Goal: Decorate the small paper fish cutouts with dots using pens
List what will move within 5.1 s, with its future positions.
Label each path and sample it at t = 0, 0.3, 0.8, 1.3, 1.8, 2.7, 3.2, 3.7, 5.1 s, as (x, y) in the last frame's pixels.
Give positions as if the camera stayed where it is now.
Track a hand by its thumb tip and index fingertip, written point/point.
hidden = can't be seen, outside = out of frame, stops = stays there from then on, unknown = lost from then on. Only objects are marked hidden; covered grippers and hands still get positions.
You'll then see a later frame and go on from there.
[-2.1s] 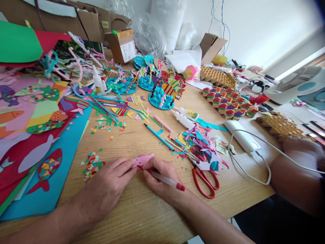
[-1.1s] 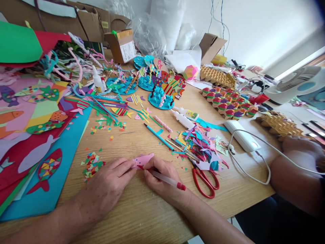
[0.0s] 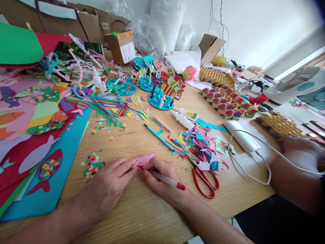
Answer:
red pen with translucent barrel: (164, 178) (163, 178) (163, 178) (163, 179) (163, 179) (163, 178) (164, 177) (168, 173) (165, 172)
right hand: (146, 171)/(145, 174) (146, 171)/(145, 174) (146, 171)/(145, 174) (146, 171)/(145, 174) (146, 172)/(145, 175) (146, 171)/(145, 174) (147, 171)/(145, 174) (151, 168)/(150, 169) (152, 172)/(150, 174)

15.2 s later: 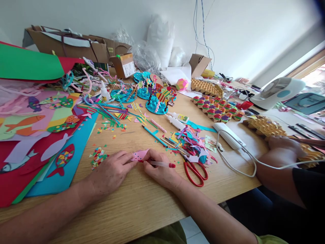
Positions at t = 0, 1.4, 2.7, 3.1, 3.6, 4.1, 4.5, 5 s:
red pen with translucent barrel: (156, 163) (161, 155) (158, 159) stops
left hand: (126, 166)/(139, 162) (127, 156)/(136, 162) (128, 152)/(138, 157) (128, 153)/(139, 156) (128, 153)/(139, 156) (128, 153)/(139, 156) (127, 152)/(139, 155) (128, 154)/(141, 154)
right hand: (146, 162)/(145, 164) (149, 154)/(148, 154) (147, 157)/(146, 157) stops

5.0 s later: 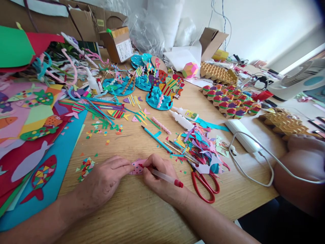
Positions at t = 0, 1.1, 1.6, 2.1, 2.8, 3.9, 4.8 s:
left hand: (123, 169)/(140, 168) (127, 170)/(140, 168) (130, 173)/(141, 169) (127, 171)/(141, 169) (129, 172)/(139, 171) (126, 173)/(139, 170) (126, 173)/(140, 168)

